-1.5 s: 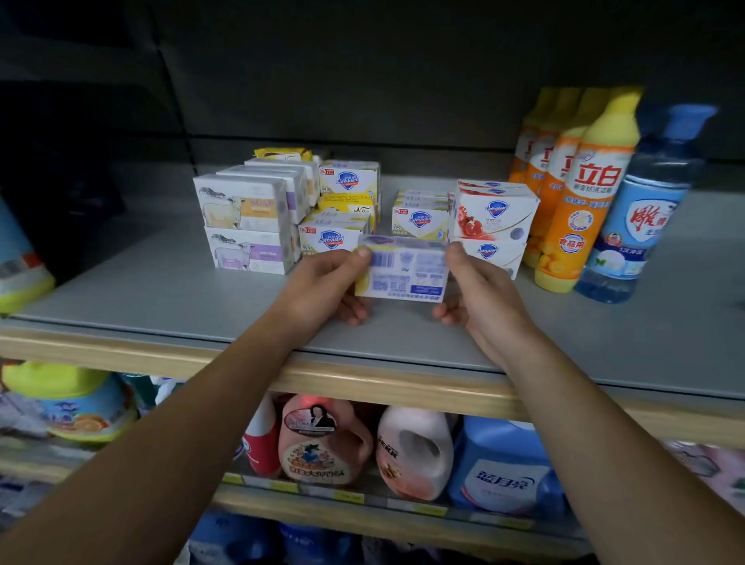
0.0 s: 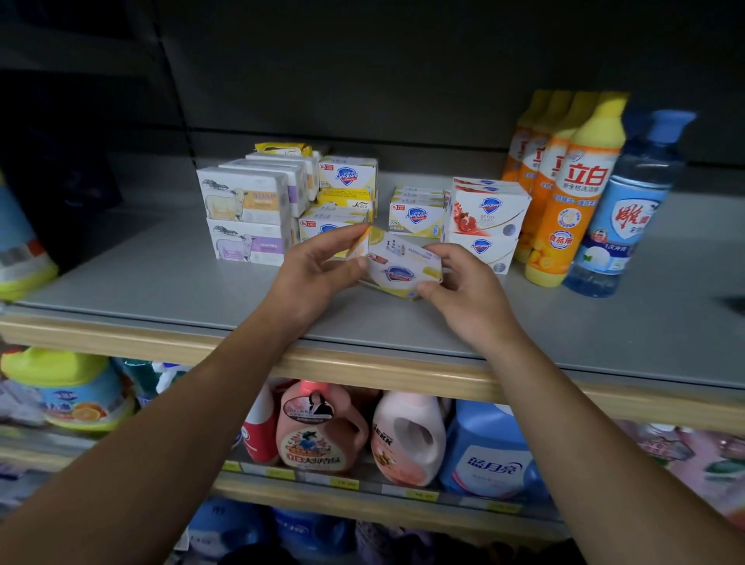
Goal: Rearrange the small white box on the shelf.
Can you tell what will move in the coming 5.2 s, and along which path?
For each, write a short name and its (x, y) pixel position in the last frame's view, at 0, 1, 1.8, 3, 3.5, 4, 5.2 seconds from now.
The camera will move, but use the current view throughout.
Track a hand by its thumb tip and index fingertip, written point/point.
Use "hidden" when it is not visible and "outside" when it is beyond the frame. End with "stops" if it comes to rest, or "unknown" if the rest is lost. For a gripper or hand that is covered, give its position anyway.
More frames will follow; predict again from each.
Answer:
white and yellow Safeguard soap box: (396, 264) (405, 236) (420, 228) stops
white and yellow Safeguard soap box: (328, 232) (328, 232) (328, 232) (328, 232) (336, 234) (347, 250) (338, 244)
left hand: (366, 264)/(370, 226) (405, 233)/(406, 198) (421, 221)/(421, 200) (277, 219)/(257, 177) (278, 220)/(258, 178) (324, 261)/(326, 224) (290, 218)/(310, 209)
right hand: (417, 286)/(419, 254) (460, 213)/(480, 172) (463, 216)/(480, 180) (349, 252)/(353, 215) (356, 229)/(356, 224) (370, 233)/(360, 231) (362, 224)/(352, 229)

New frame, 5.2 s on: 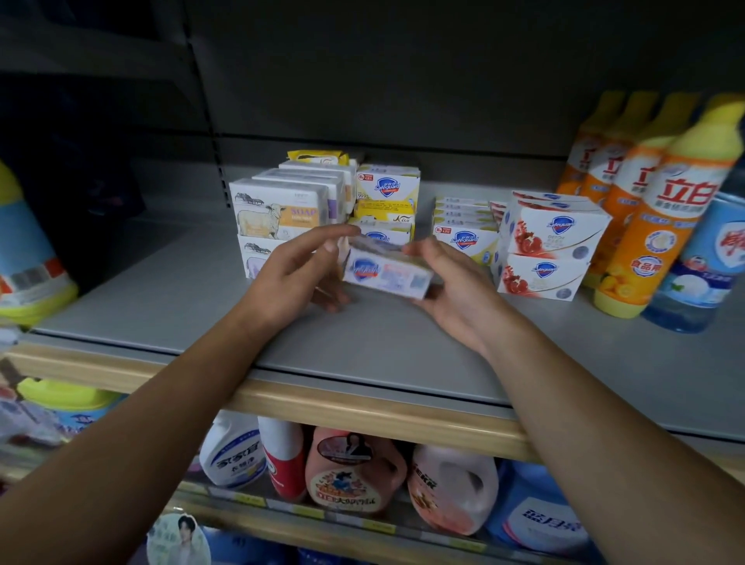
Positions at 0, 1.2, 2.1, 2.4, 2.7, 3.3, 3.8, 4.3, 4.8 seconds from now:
white and yellow Safeguard soap box: (388, 269) (370, 288) (450, 245) (468, 255) stops
white and yellow Safeguard soap box: (380, 234) (380, 234) (380, 234) (380, 234) (380, 234) (380, 234) (370, 240) (383, 257) (429, 302)
left hand: (336, 241)/(359, 230) (359, 286)/(353, 257) (463, 242)/(462, 210) (482, 248)/(486, 222) (483, 249)/(487, 221) (349, 303)/(342, 281) (327, 314)/(314, 308) (327, 315)/(314, 302) (402, 290)/(399, 271)
right hand: (413, 245)/(403, 252) (404, 254)/(413, 235) (518, 233)/(549, 198) (518, 234)/(549, 198) (518, 234)/(549, 198) (487, 226)/(514, 190) (375, 245)/(379, 216) (390, 263)/(391, 226) (427, 311)/(431, 260)

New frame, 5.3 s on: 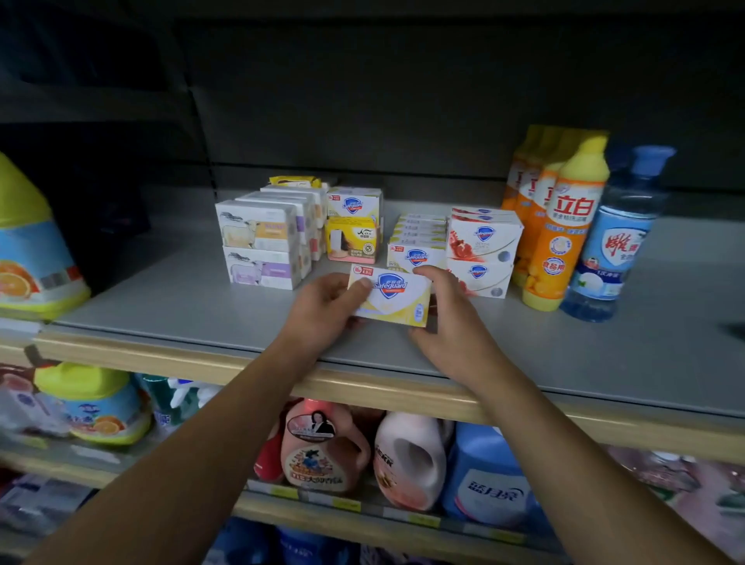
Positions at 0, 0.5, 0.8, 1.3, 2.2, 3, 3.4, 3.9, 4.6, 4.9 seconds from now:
white and yellow Safeguard soap box: (389, 295) (396, 295) (396, 287) (391, 294) (394, 286) (407, 269) (417, 273) (417, 274) (418, 273) (410, 272)
left hand: (367, 280)/(369, 289) (364, 271)/(361, 300) (361, 268)/(366, 291) (365, 290)/(373, 264) (377, 294)/(369, 264) (391, 268)/(394, 237) (410, 271)/(409, 243) (408, 269)/(408, 244) (397, 261)/(397, 233) (316, 288)/(315, 269)
right hand: (405, 325)/(413, 270) (432, 279)/(420, 310) (417, 292)/(419, 296) (423, 305)/(424, 287) (418, 303)/(421, 270) (455, 237)/(470, 205) (456, 240)/(470, 206) (457, 239)/(470, 206) (445, 229)/(460, 202) (377, 226)/(385, 200)

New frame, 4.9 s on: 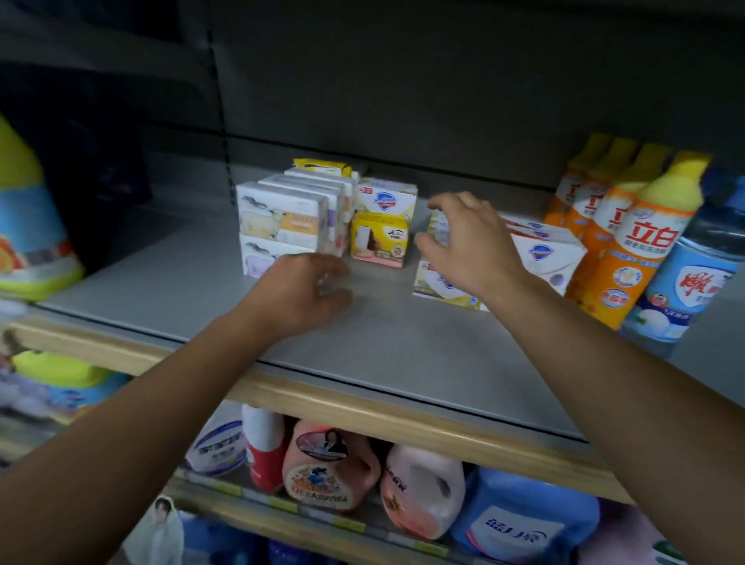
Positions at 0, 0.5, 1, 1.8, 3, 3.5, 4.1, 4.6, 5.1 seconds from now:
crumpled yellow soap box: (380, 239) (369, 235) (370, 239) (443, 324) (492, 341) (503, 335) (613, 371) outside outside
left hand: (345, 296)/(344, 272) (282, 313)/(267, 309) (284, 315)/(274, 302) (426, 321)/(423, 325) (457, 303)/(471, 326) (474, 352)/(477, 308) (591, 347)/(584, 369) (666, 429)/(625, 381) (670, 432)/(630, 380)
right hand: (422, 231)/(432, 202) (366, 246)/(380, 213) (382, 239)/(384, 220) (458, 323)/(452, 287) (522, 371)/(534, 315) (516, 362)/(534, 334) (588, 417)/(618, 324) outside outside

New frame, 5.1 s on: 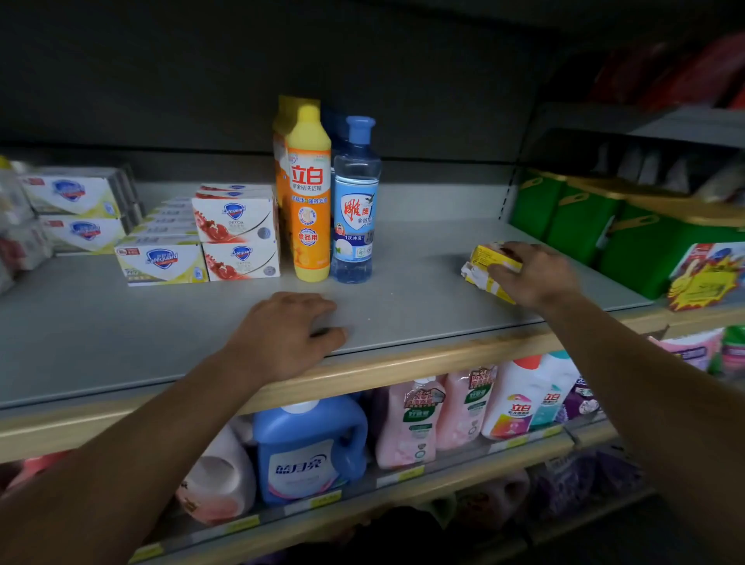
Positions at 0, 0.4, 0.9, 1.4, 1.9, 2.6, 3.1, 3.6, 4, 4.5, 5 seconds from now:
white and yellow Safeguard soap box: (71, 193) (71, 193) (71, 193) (62, 188) (44, 180) (91, 292) (107, 298) (113, 305) (124, 296) (121, 301) (132, 313)
left hand: (348, 330)/(335, 300) (323, 310)/(322, 296) outside outside outside (62, 288)/(69, 283) (37, 263)/(65, 314) (60, 283)/(73, 299) (64, 314)/(65, 267) (55, 290)/(60, 274) (102, 305)/(97, 271)
right hand: (492, 267)/(505, 245) (391, 265)/(406, 230) (97, 239)/(112, 201) (67, 210)/(76, 164) (64, 196)/(58, 152) (122, 337)/(120, 255) (135, 266)/(146, 294) (146, 280)/(149, 271) (157, 318)/(163, 275) (154, 303)/(158, 266) (177, 205)/(189, 180)

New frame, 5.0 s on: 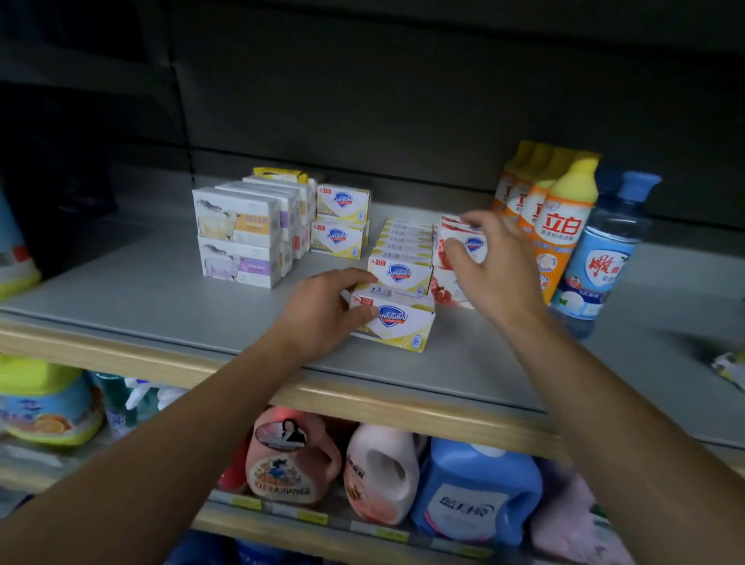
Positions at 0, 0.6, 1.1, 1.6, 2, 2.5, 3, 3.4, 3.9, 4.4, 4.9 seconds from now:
white and yellow Safeguard soap box: (390, 318) (396, 219) (408, 222) (408, 217) stops
white and yellow Safeguard soap box: (336, 238) (336, 238) (336, 238) (336, 238) (336, 238) (336, 238) (331, 234) (330, 232) (328, 278) (351, 298) (370, 295)
left hand: (374, 306)/(373, 277) (382, 211)/(378, 190) (394, 210)/(392, 192) (397, 206)/(392, 188) (391, 214)/(383, 188) (288, 297)/(284, 296) (281, 303)/(284, 298) (276, 303)/(283, 298) (309, 276)/(307, 251) (333, 273)/(336, 283) (338, 265)/(329, 314)
right hand: (452, 237)/(462, 216) (446, 243)/(463, 217) (446, 240)/(462, 212) (446, 240)/(461, 212) (445, 244)/(460, 215) (345, 236)/(352, 210) (329, 246)/(338, 217) (340, 233)/(343, 207) (337, 273)/(333, 246) (368, 330)/(374, 278) (403, 277)/(383, 297)

